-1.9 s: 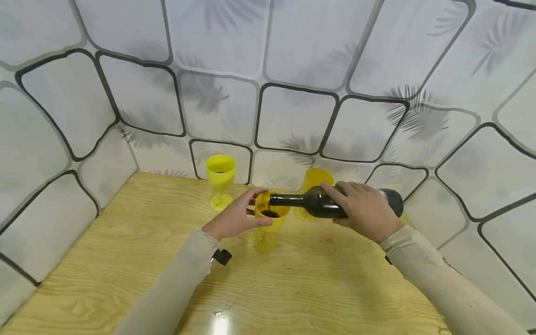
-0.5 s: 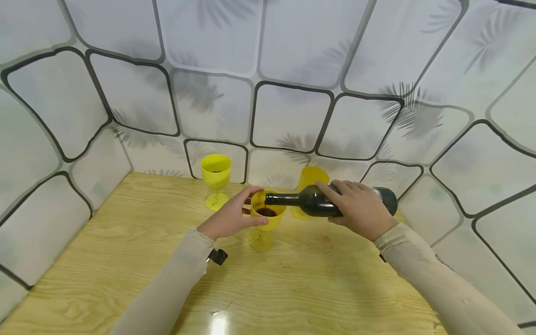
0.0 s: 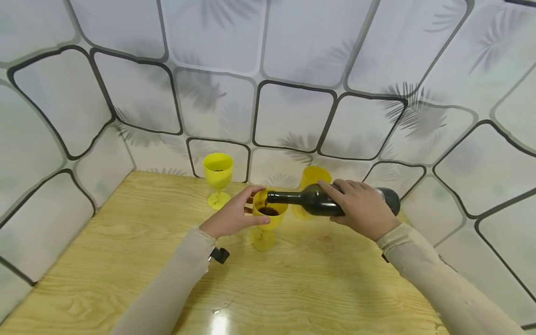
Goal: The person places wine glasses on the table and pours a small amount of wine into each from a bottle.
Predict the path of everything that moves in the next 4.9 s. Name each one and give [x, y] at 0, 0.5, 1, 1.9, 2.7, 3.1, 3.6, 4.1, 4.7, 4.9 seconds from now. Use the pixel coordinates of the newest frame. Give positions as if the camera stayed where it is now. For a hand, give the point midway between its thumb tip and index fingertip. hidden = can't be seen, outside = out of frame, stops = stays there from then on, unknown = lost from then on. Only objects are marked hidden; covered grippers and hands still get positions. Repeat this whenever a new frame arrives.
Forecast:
dark green wine bottle: [327, 201] [325, 205] [320, 206] [317, 202] [348, 204] [364, 202] [375, 200] stops
yellow plastic wine glass: [268, 221] [267, 220] [267, 220] [268, 220] [268, 219] [268, 219] [267, 211] [267, 190] [267, 185] [265, 185]
left hand: [268, 202] [268, 202] [269, 203] [268, 202] [269, 203] [269, 203] [267, 194] [266, 174] [266, 169] [264, 169]
right hand: [324, 202] [322, 207] [318, 207] [316, 205] [346, 203] [360, 201] [371, 198] [374, 199] stops

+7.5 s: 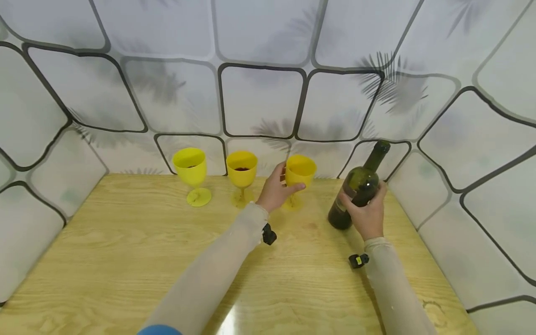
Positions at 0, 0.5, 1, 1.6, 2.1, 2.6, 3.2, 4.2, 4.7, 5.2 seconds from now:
dark green wine bottle: [359, 186] [359, 186] [359, 186] [357, 186] [351, 189] [341, 194] [328, 202] [321, 203] [340, 186] [344, 178]
yellow plastic wine glass: [298, 181] [315, 201] [294, 227] [245, 217] [237, 212] stops
left hand: [297, 172] [314, 191] [292, 216] [246, 208] [238, 203] stops
right hand: [355, 186] [355, 186] [355, 186] [353, 186] [346, 190] [335, 196] [320, 210] [314, 211] [330, 191] [336, 182]

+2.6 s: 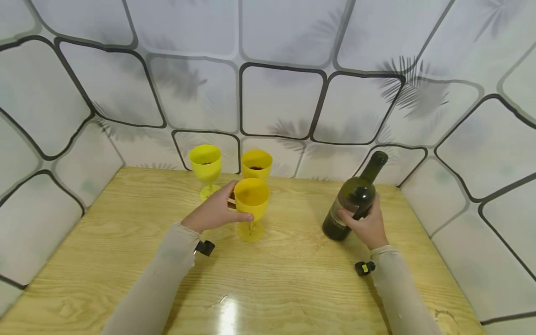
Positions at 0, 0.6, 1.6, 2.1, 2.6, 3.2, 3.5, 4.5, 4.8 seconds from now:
dark green wine bottle: [355, 197] [341, 205] [335, 206] [356, 189] [361, 181] [332, 186] [322, 192] [318, 202] [319, 200]
right hand: [349, 199] [334, 212] [327, 213] [345, 194] [352, 185] [328, 188] [320, 194] [315, 203] [317, 202]

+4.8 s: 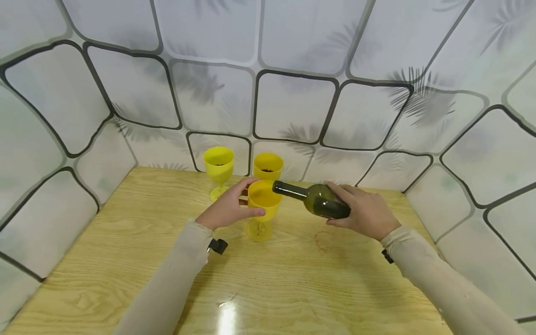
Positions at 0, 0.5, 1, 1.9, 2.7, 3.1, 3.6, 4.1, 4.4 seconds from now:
dark green wine bottle: [329, 202] [330, 199] [331, 197] [333, 192] stops
right hand: [327, 204] [328, 201] [329, 199] [329, 195] [331, 192] stops

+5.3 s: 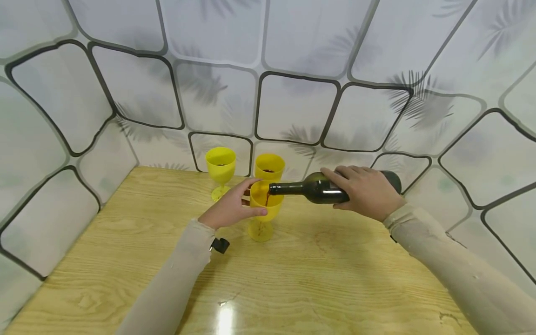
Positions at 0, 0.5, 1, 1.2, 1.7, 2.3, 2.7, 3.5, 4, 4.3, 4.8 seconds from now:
dark green wine bottle: [331, 188] [331, 189] [330, 189] [330, 188] [330, 188] [332, 184] [332, 181] [333, 176] stops
right hand: [327, 190] [327, 191] [327, 192] [327, 191] [326, 190] [327, 186] [327, 184] [327, 179] stops

